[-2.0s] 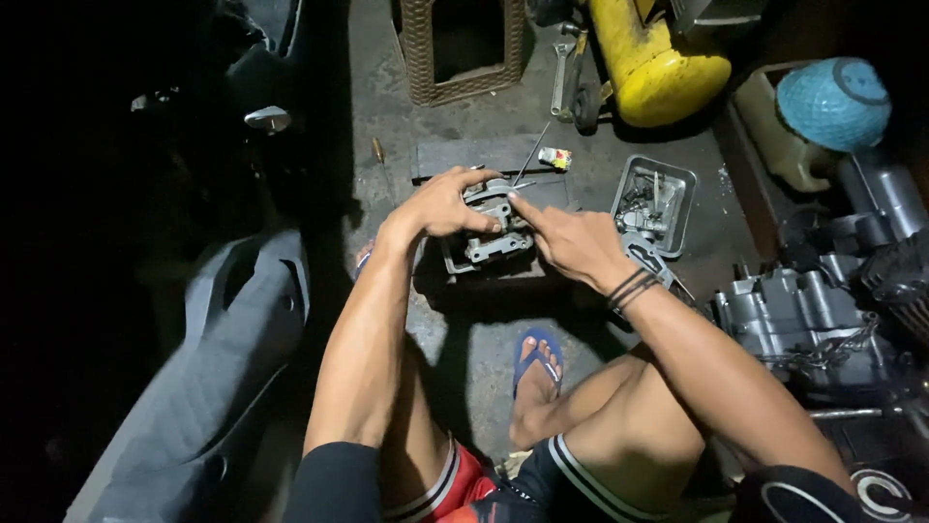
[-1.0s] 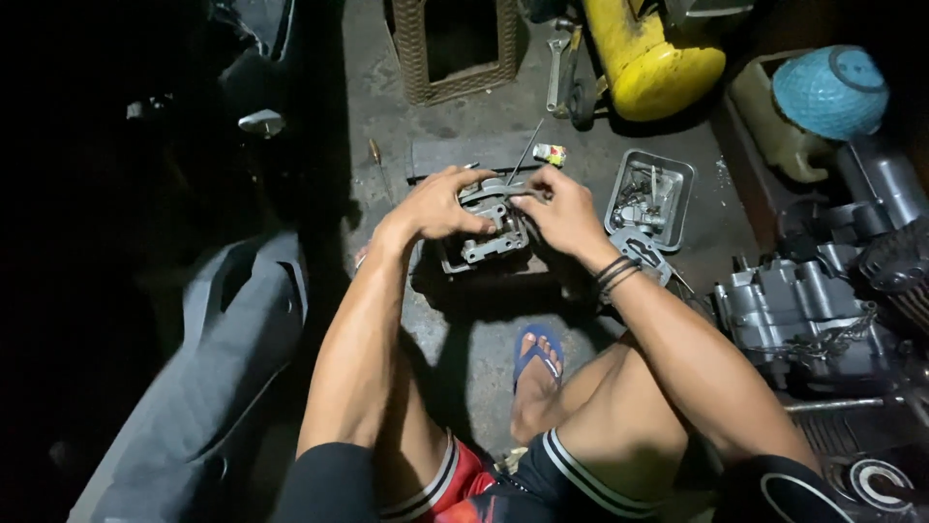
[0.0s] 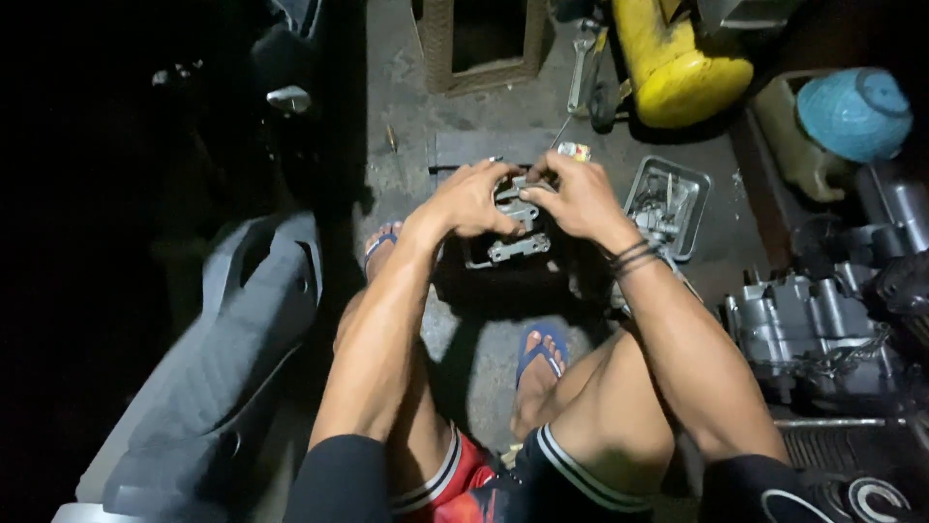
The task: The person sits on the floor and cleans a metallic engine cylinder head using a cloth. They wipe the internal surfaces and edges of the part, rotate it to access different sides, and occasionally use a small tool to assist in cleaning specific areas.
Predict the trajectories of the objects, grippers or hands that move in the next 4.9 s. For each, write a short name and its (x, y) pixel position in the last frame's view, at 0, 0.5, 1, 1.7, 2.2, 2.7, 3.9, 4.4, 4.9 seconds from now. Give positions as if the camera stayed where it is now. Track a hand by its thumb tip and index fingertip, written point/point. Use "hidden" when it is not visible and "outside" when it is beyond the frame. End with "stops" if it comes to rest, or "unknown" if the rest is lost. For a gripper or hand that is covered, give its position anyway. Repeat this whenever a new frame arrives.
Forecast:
metal engine cylinder head: (509, 222) (497, 222) (482, 221) (465, 223) (485, 223) (490, 226) (490, 218) (479, 224) (470, 226)
grey cleaning cloth: (563, 244) (594, 233) (568, 259) (542, 240) (522, 225) (563, 274) (564, 259) (551, 292) (554, 264)
left hand: (514, 235)/(515, 169) (499, 230)/(499, 170) (477, 227)/(479, 170) (456, 240)/(459, 172) (489, 228)/(494, 170) (497, 215)/(495, 179) (483, 213)/(485, 169) (498, 215)/(482, 169) (473, 183)/(468, 179)
right hand: (527, 200)/(535, 182) (610, 188)/(616, 160) (547, 222)/(555, 206) (513, 229)/(514, 219) (529, 226)/(508, 193) (530, 217)/(507, 168) (559, 213)/(541, 187) (493, 241)/(499, 173) (523, 227)/(518, 184)

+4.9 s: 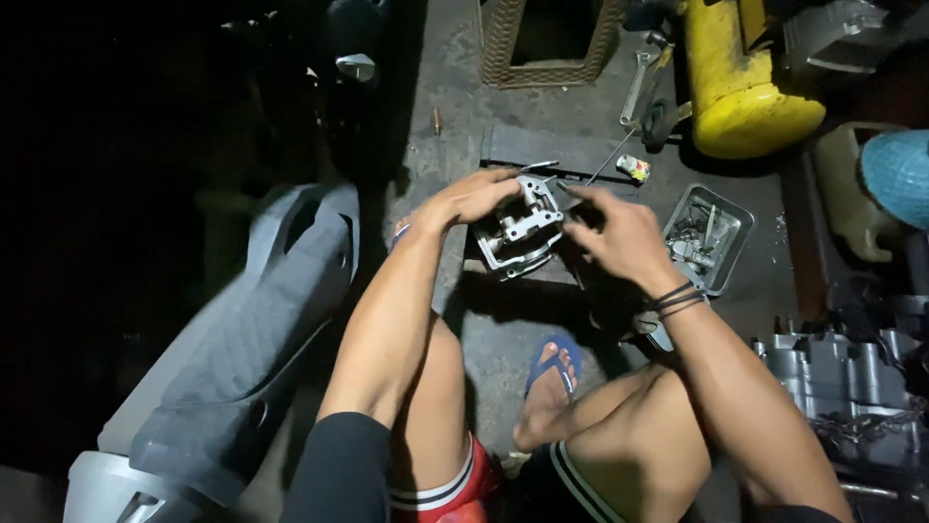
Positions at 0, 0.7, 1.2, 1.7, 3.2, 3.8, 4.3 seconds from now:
grey cleaning cloth: (599, 276) (642, 249) (750, 161) (605, 245) (620, 241) stops
left hand: (533, 183)/(521, 178) (491, 194)/(484, 185) (484, 190)/(481, 169) (491, 196)/(481, 183) stops
right hand: (574, 235)/(576, 191) (654, 231)/(673, 200) (784, 134)/(839, 84) (589, 223)/(567, 223) (524, 251)/(529, 235) (528, 257)/(532, 235) (531, 261)/(537, 236)

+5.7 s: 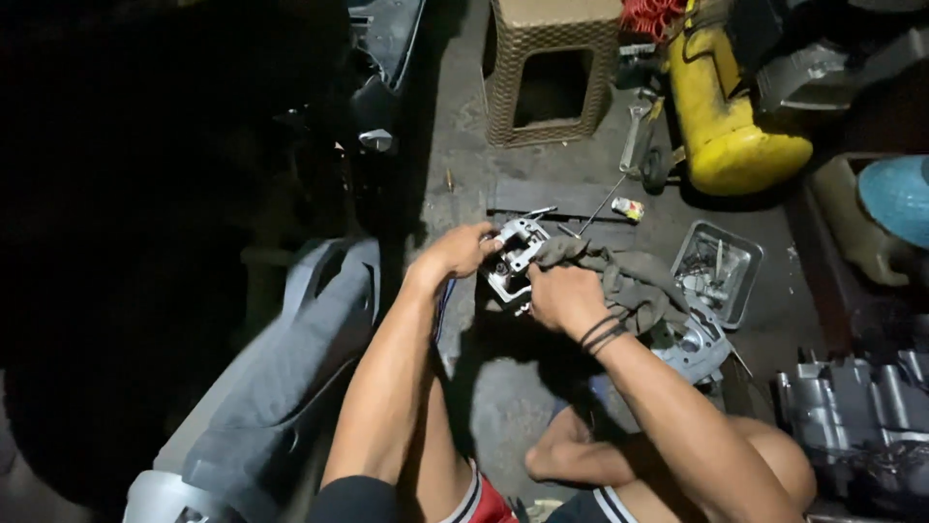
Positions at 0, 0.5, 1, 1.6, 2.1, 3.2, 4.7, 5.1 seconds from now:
grey cleaning cloth: (627, 280) (627, 279) (621, 279) (621, 286) (620, 287) (605, 277) (608, 284) (614, 292)
right hand: (540, 287)/(544, 280) (539, 287)/(542, 277) (526, 299)/(536, 283) (511, 308)/(524, 280) (514, 286)/(515, 266) (511, 299)/(522, 280) (514, 297)/(528, 271) (506, 306)/(523, 289)

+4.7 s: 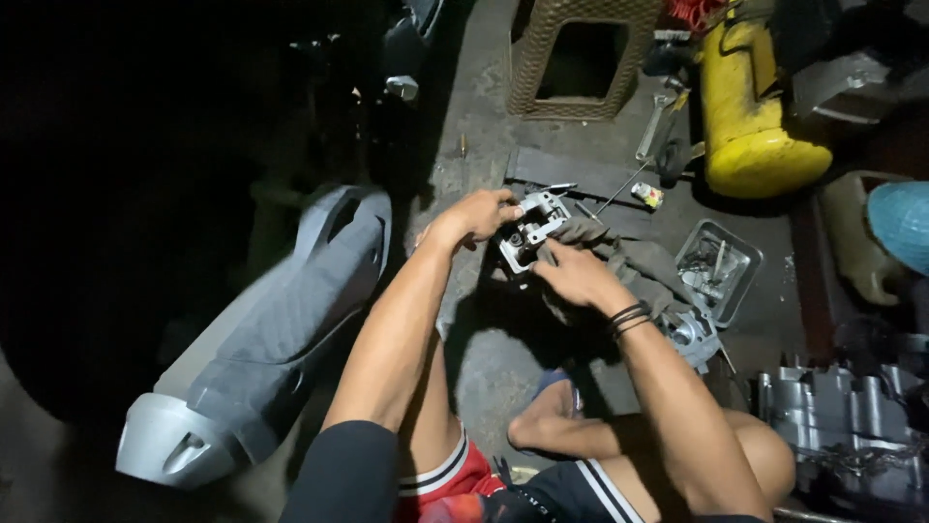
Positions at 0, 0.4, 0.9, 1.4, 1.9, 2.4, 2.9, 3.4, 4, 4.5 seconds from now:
right hand: (532, 269)/(546, 246) (522, 277)/(538, 263) (512, 268)/(538, 253) (510, 277)/(550, 256) (512, 286)/(553, 261) (518, 286)/(550, 264) (542, 283)/(553, 254) (549, 283)/(553, 250) (547, 280)/(538, 264) (562, 269)/(555, 253)

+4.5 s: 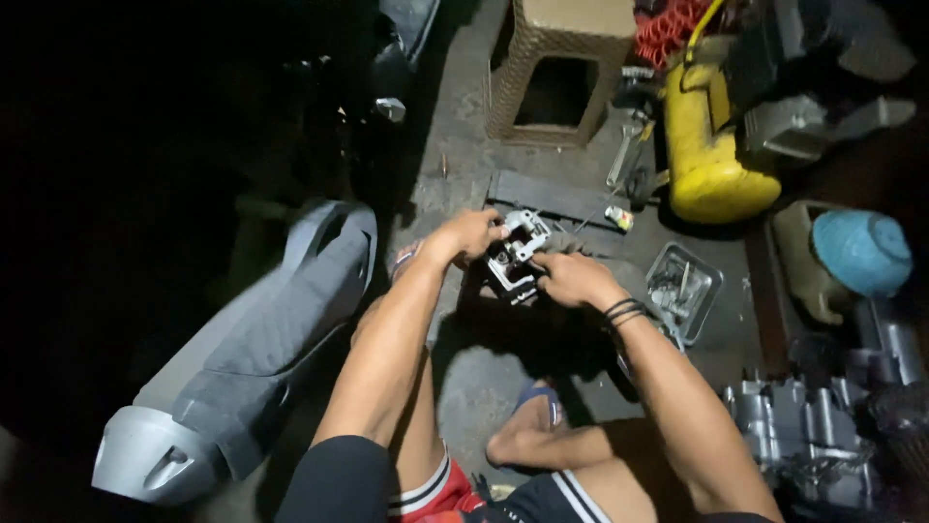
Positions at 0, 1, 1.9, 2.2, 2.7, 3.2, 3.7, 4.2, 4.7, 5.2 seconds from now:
metal engine cylinder head: (515, 256) (561, 286) (553, 291) (549, 283) (557, 274) (546, 264) (548, 264) (556, 278) stops
grey cleaning cloth: (598, 273) (642, 322) (620, 308) (626, 298) (629, 292) (622, 292) (623, 294) (626, 301) (633, 300) (637, 302)
left hand: (506, 230)/(499, 223) (521, 234)/(550, 209) (524, 305)/(538, 270) (562, 287)/(526, 261) (557, 257)/(515, 234) (534, 295)/(515, 252) (535, 294)/(519, 251) (559, 306)/(529, 267) (552, 306)/(546, 249) (552, 304)/(542, 252)
right hand: (543, 281)/(536, 266) (688, 324)/(691, 327) (652, 299)/(649, 300) (660, 277)/(650, 271) (649, 281)/(652, 255) (574, 322)/(566, 296) (572, 318)/(564, 294) (594, 304)/(606, 298) (559, 310)/(559, 306) (565, 296)/(576, 299)

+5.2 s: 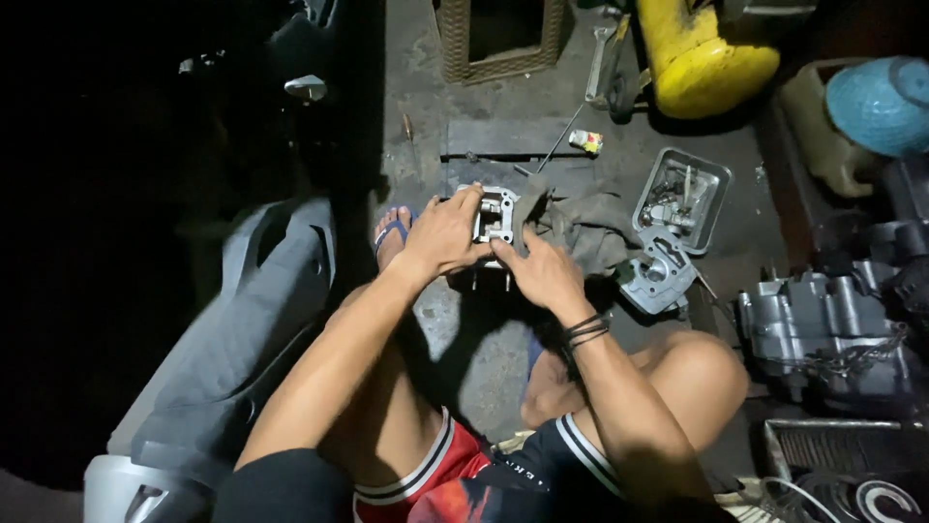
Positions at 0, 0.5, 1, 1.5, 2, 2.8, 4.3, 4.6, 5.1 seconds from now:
left hand: (497, 249)/(479, 194) (490, 258)/(478, 204) (499, 256)/(482, 199) (500, 257)/(486, 206) (527, 264)/(495, 189) (509, 255)/(465, 178) (429, 226)/(468, 213) (432, 219)/(465, 208) (468, 202)/(467, 199)
right hand: (495, 241)/(523, 237) (487, 257)/(523, 247) (486, 243)/(523, 247) (496, 230)/(523, 237) (587, 269)/(585, 243) (607, 245)/(619, 217) (597, 250)/(606, 226) (599, 253)/(609, 228) (587, 247)/(617, 224)

